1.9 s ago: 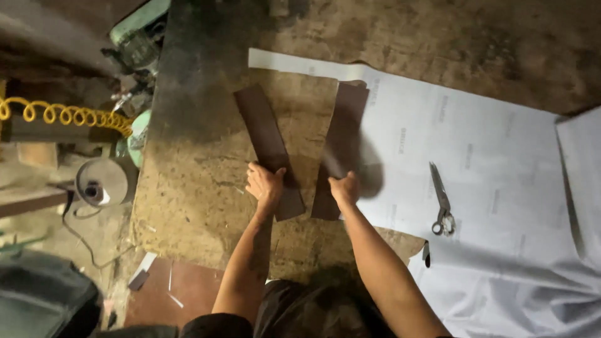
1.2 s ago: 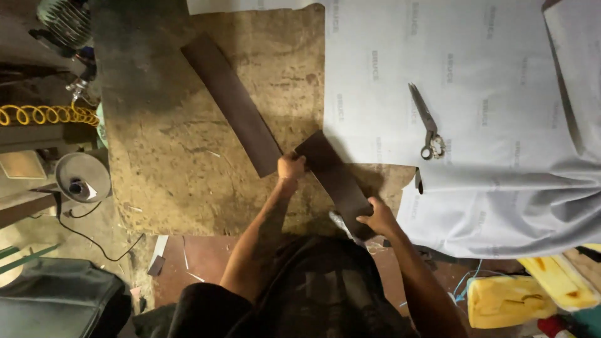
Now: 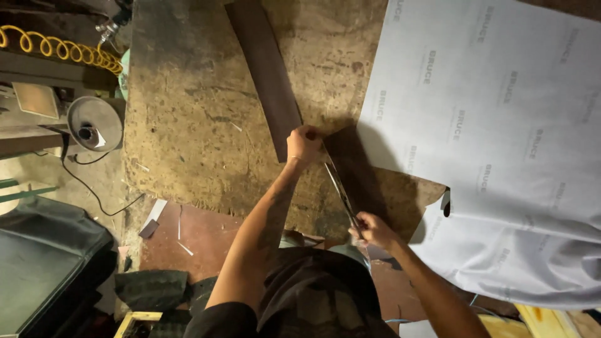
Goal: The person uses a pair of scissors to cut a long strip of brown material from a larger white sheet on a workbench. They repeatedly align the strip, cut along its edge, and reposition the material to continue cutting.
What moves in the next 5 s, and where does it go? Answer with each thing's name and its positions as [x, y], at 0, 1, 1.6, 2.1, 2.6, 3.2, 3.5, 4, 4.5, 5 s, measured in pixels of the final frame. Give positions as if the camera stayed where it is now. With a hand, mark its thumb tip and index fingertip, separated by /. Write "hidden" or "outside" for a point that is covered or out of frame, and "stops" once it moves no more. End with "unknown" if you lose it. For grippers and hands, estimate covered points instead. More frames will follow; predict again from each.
large metal scissors: [346, 202] [341, 179] [340, 178] [340, 177] [337, 175] [336, 170] [343, 176] [487, 195] [480, 201] [480, 201]
brown leather strip: [360, 183] [359, 183] [358, 181] [357, 179] [358, 180] [357, 178] [362, 184] [362, 190] [325, 194] [202, 117]
left hand: [321, 141]/[320, 132] [319, 138]/[318, 131] [315, 138]/[317, 133] [316, 140]/[317, 137] [318, 148]/[321, 148] [319, 149]/[318, 147] [309, 176]/[299, 173] [338, 150]/[325, 129] [301, 177]/[302, 166] [210, 135]/[181, 119]
right hand: [352, 234]/[351, 228] [345, 203]/[347, 200] [342, 203]/[347, 199] [341, 201]/[347, 198] [339, 203]/[344, 198] [339, 197]/[344, 194] [350, 205]/[356, 202] [455, 217]/[461, 214] [345, 243]/[349, 232] [285, 152]/[304, 135]

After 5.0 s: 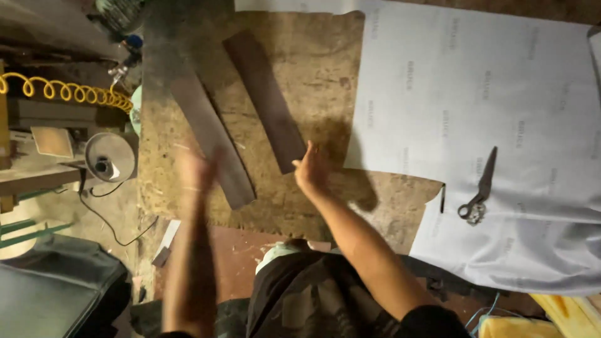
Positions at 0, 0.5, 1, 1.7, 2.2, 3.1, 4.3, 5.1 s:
large metal scissors: [482, 191] [482, 191] [482, 191] [482, 191] [482, 191] [482, 191] [483, 190] [377, 230]
brown leather strip: [267, 100] [323, 175] [380, 94] [379, 85] [380, 83] [380, 83] [386, 71] [382, 85]
left hand: [220, 154]/[193, 141] [308, 107]/[308, 112] [384, 34]/[371, 22] [373, 37]/[372, 31] [369, 30]/[369, 26] [370, 31]/[367, 27] [375, 148]/[382, 118] [371, 159]/[383, 136]
right hand: [290, 163]/[306, 146] [342, 226]/[347, 220] [378, 166]/[382, 167] [372, 166]/[381, 168] [370, 166]/[381, 167] [369, 169]/[380, 170] [462, 212]/[469, 209] [371, 251]/[374, 247]

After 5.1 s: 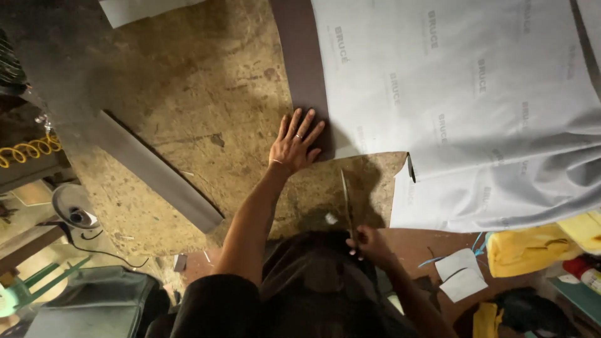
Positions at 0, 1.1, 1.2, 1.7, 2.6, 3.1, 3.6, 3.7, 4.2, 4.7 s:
large metal scissors: [350, 216] [340, 185] [339, 183] [338, 165] [333, 124] [327, 103] [328, 89] [326, 79] [325, 61] [321, 55]
left hand: [321, 151]/[325, 125] [324, 151]/[327, 124] [324, 150]/[327, 124] [325, 151]/[326, 123] [324, 150]/[325, 123] [322, 148]/[324, 121] [320, 146]/[324, 119] [320, 146]/[324, 119] [320, 145]/[323, 119] [302, 37]/[297, 21]
right hand: [348, 239]/[352, 230] [334, 209]/[341, 210] [333, 208]/[341, 209] [329, 194]/[338, 195] [326, 160]/[333, 160] [325, 139]/[332, 139] [324, 120]/[331, 119] [323, 116]/[331, 115] [321, 95]/[328, 95] [320, 87]/[326, 87]

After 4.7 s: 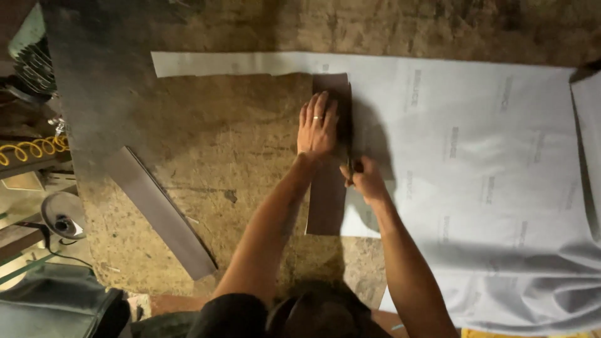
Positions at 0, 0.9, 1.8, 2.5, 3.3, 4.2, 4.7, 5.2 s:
large metal scissors: [349, 146] [355, 116] [383, 75] [375, 71] [393, 85] [304, 255] [300, 252] [300, 250]
brown leather strip: [331, 161] [333, 160] [335, 155] [334, 154] [336, 156] [326, 148] stops
left hand: [334, 123]/[333, 109] [338, 117]/[337, 93] [336, 113]/[336, 91] [335, 113]/[334, 92] [336, 112]/[335, 92] [288, 215]/[288, 209] [301, 224]/[302, 221] [302, 225]/[302, 222]
right hand: [339, 165]/[345, 165] [347, 141]/[355, 142] [407, 91]/[412, 84] [397, 84]/[400, 76] [422, 113]/[424, 105] [295, 287]/[299, 287] [289, 276]/[295, 273] [287, 276]/[294, 273]

